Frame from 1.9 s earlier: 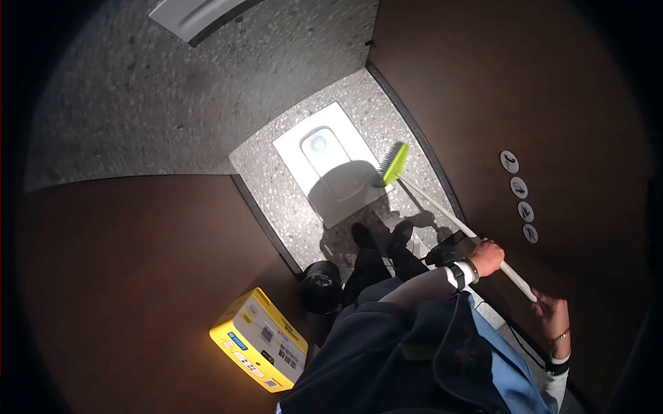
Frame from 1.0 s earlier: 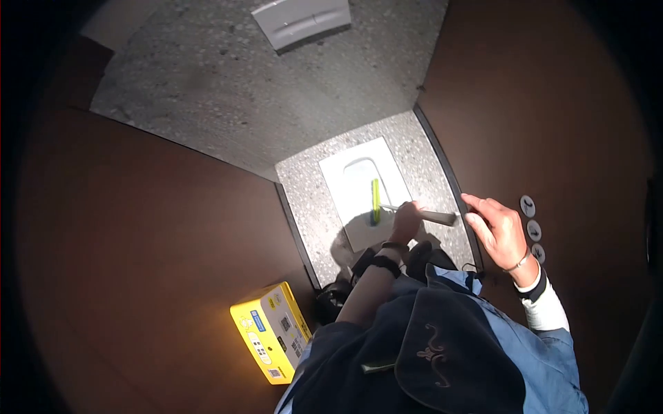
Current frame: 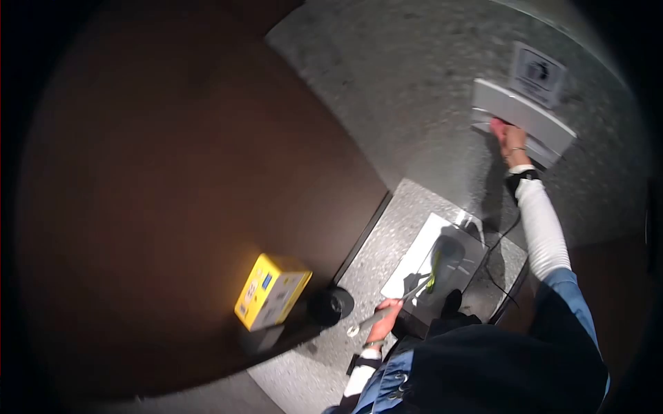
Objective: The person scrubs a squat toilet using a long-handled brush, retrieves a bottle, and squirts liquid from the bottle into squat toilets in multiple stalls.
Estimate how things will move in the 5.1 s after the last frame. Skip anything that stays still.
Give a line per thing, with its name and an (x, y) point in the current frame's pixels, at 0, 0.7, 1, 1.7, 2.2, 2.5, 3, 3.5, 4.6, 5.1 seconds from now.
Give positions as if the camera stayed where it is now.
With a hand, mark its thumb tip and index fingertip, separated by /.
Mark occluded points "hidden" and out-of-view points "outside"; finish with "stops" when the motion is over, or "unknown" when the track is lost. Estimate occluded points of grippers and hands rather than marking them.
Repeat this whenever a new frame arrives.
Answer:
long-handled brush with green head: (399, 302) (426, 336) (458, 319) (473, 307) (450, 324) (460, 316) (459, 311) (455, 319) (426, 343) (402, 376)
left hand: (404, 297)/(403, 301) (364, 339)/(365, 334) (318, 378)/(320, 379) (348, 375)/(350, 376) (343, 387)/(345, 388) (343, 387)/(345, 387) (347, 385)/(348, 386) (337, 383)/(339, 382) (296, 352)/(297, 354) (311, 332)/(313, 335)
right hand: (506, 123)/(504, 117) (444, 369)/(446, 358) (504, 352)/(506, 346) (516, 335)/(517, 329) (488, 338)/(490, 338) (496, 345)/(498, 343) (492, 340)/(492, 336) (480, 347)/(482, 346) (420, 394)/(426, 388) outside

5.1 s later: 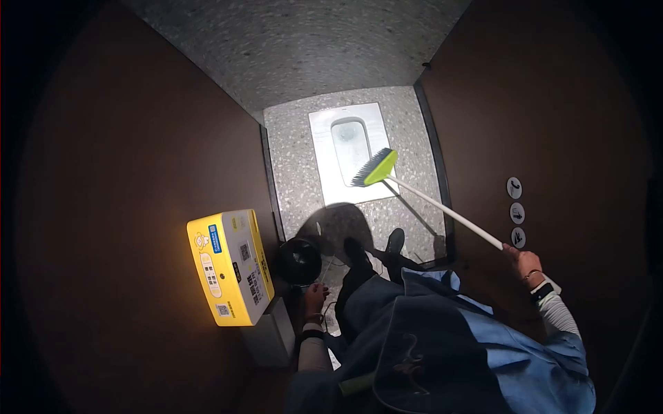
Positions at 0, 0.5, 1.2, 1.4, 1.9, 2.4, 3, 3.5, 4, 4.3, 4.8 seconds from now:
long-handled brush with green head: (435, 204) (423, 173) (440, 192) (444, 192) (426, 189) (406, 222) (406, 220) (420, 191) (423, 123) (410, 67) (385, 96)
left hand: (320, 283)/(324, 284) (327, 310)/(328, 311) (315, 301)/(318, 302) (318, 303)/(321, 304) (320, 298)/(323, 298) (316, 307)/(319, 308) (314, 301)/(317, 303) (309, 289)/(313, 290) (324, 250)/(324, 249) (424, 83)/(413, 76) (368, 98)/(383, 109)
right hand: (511, 253)/(507, 248) (478, 207)/(467, 195) (509, 220)/(496, 207) (514, 235)/(502, 221) (493, 232)/(488, 224) (466, 266)/(459, 262) (461, 266)/(453, 262) (486, 230)/(481, 223) (488, 85)/(490, 89) (431, 68)/(429, 65) outside

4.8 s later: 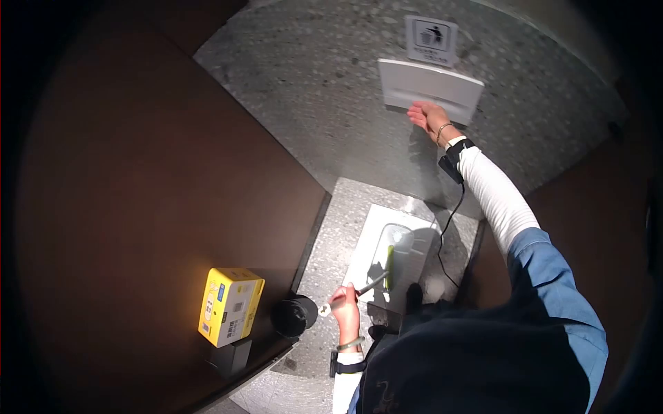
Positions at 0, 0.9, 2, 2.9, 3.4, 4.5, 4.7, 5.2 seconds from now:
long-handled brush with green head: (367, 288) (355, 298) (409, 312) (417, 280) (427, 291) (308, 374) (290, 412) outside
left hand: (350, 284)/(355, 299) (355, 306)/(351, 303) (328, 394)/(333, 393) (353, 400)/(355, 398) (354, 392)/(357, 390) (321, 383)/(304, 376) (296, 386)/(288, 384) outside
right hand: (419, 103)/(413, 104) (371, 236)/(369, 241) (456, 319)/(459, 316) (451, 278)/(454, 277) (478, 279)/(482, 278) (319, 349)/(313, 343) (274, 400)/(274, 400) outside

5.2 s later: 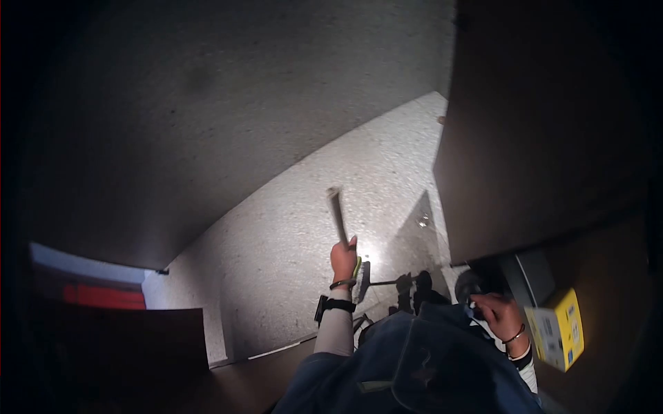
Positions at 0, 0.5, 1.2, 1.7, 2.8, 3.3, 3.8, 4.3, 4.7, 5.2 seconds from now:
long-handled brush with green head: (343, 234) (238, 292) (227, 243) (168, 302) (136, 308) (140, 317) hidden hidden hidden hidden
blue plastic bottle: (163, 272) (163, 272) (163, 272) (163, 272) (163, 272) (163, 272) (152, 278) (142, 284) (130, 275) (129, 260)
left hand: (355, 240)/(352, 251) (243, 277)/(252, 283) (187, 272)/(192, 277) (167, 297)/(170, 296) (135, 310)/(137, 308) (136, 324)/(137, 323) unknown
right hand: (484, 305)/(476, 299) (374, 187)/(367, 184) (208, 200)/(209, 199) (181, 208)/(181, 209) (132, 266)/(134, 266) (147, 274)/(149, 273) unknown

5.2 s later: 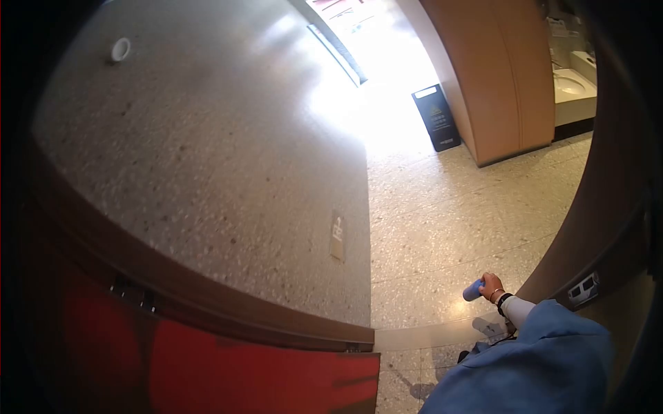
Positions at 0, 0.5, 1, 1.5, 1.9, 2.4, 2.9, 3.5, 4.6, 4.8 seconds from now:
long-handled brush with green head: hidden (348, 333) (383, 218) (429, 162) (486, 128) (536, 104) (558, 97) (594, 93) hidden hidden
blue plastic bottle: (474, 290) (502, 253) (508, 233) (535, 215) (532, 258) (559, 254) (619, 199) hidden hidden hidden
left hand: (356, 401)/(365, 404) (353, 323)/(358, 329) (393, 212)/(393, 221) (437, 161)/(434, 168) (493, 129)/(489, 133) (542, 106)/(540, 109) (563, 99)/(562, 102) (598, 96)/(596, 97) unknown
right hand: (481, 288)/(483, 282) (509, 249)/(513, 245) (515, 222)/(519, 220) (537, 202)/(542, 200) (537, 241)/(540, 246) (571, 231)/(571, 236) (622, 183)/(624, 185) (631, 196)/(632, 200) unknown

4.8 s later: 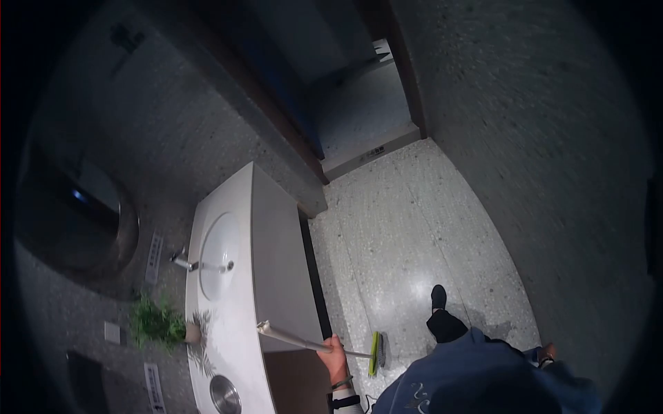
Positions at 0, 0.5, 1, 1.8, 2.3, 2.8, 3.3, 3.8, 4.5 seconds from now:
long-handled brush with green head: (325, 350) (293, 236) (295, 142) (305, 78) (310, 60) (327, 39) (357, 21) (413, 13) (460, 28)
blue plastic bottle: (534, 354) (458, 175) (459, 171) (367, 74) (365, 50) (382, 41) (399, 39) (410, 37) (432, 33)
left hand: (336, 336)/(341, 347) (300, 222)/(306, 233) (302, 136)/(304, 142) (298, 74)/(301, 78) (308, 56)/(309, 60) (326, 35)/(326, 39) (359, 20)/(359, 22) (416, 12)/(414, 15) (459, 27)/(460, 28)
right hand: (541, 347)/(546, 345) (469, 178)/(471, 173) (463, 168)/(468, 167) (373, 74)/(375, 72) (368, 49)/(371, 48) (383, 42)/(386, 41) (398, 39)/(401, 38) (407, 37)/(409, 37) (428, 33)/(430, 33)

